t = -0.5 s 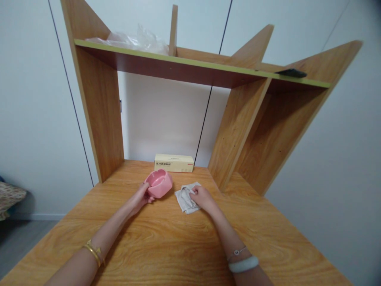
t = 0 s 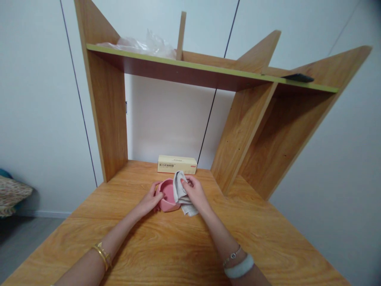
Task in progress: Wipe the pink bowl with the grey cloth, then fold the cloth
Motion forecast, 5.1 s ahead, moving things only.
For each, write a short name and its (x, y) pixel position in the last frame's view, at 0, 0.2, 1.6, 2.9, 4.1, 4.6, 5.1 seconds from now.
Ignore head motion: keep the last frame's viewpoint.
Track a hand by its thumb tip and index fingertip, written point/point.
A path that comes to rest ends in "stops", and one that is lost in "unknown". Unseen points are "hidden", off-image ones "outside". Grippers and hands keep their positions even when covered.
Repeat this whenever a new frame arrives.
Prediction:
pink bowl: (168, 195) (166, 202) (173, 195) (172, 189) (173, 188) (172, 193) (173, 187)
grey cloth: (183, 193) (176, 194) (183, 199) (183, 200) stops
left hand: (164, 194)/(163, 185) (164, 194)/(164, 183) (174, 207)/(170, 182) (176, 202)/(164, 178) (176, 202)/(167, 179) (169, 204)/(168, 184) (176, 199)/(167, 179)
right hand: (182, 180)/(180, 183) (177, 186)/(178, 182) (184, 190)/(192, 176) (185, 191)/(191, 180) (185, 190)/(192, 178) (184, 191)/(190, 173) (185, 188)/(190, 178)

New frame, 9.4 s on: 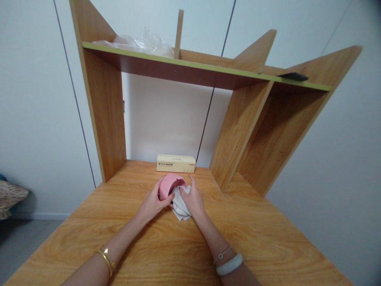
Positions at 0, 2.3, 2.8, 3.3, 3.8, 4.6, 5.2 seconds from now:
pink bowl: (171, 186) (159, 182) (160, 183) (160, 183) (161, 183) (190, 186) (202, 189)
grey cloth: (180, 203) (210, 201) (210, 202) (208, 227) (210, 226) stops
left hand: (173, 195)/(167, 177) (153, 180)/(155, 187) (153, 180)/(155, 187) (154, 181)/(154, 189) (154, 181)/(154, 189) (183, 181)/(185, 188) (196, 182)/(198, 189)
right hand: (182, 188)/(190, 176) (241, 205)/(239, 205) (207, 210)/(205, 207) (237, 222)/(235, 226) (244, 224)/(248, 229) stops

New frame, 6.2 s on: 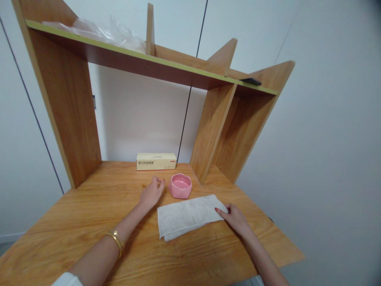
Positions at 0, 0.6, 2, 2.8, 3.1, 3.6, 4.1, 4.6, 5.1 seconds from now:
grey cloth: (190, 216) (193, 210) (172, 216) (173, 213) (180, 212) stops
left hand: (165, 182)/(163, 184) (194, 226)/(199, 221) (143, 197)/(147, 198) (144, 197)/(148, 199) (145, 198)/(149, 199) (144, 197)/(148, 199) (141, 194)/(145, 196) (139, 198)/(143, 201) (139, 199)/(143, 201)
right hand: (217, 209)/(222, 213) (217, 198)/(222, 198) (190, 228)/(174, 221) (179, 206)/(173, 203) (178, 199)/(173, 198) (186, 192)/(185, 195) (141, 196)/(139, 189) (142, 202)/(140, 194) (142, 204)/(140, 194)

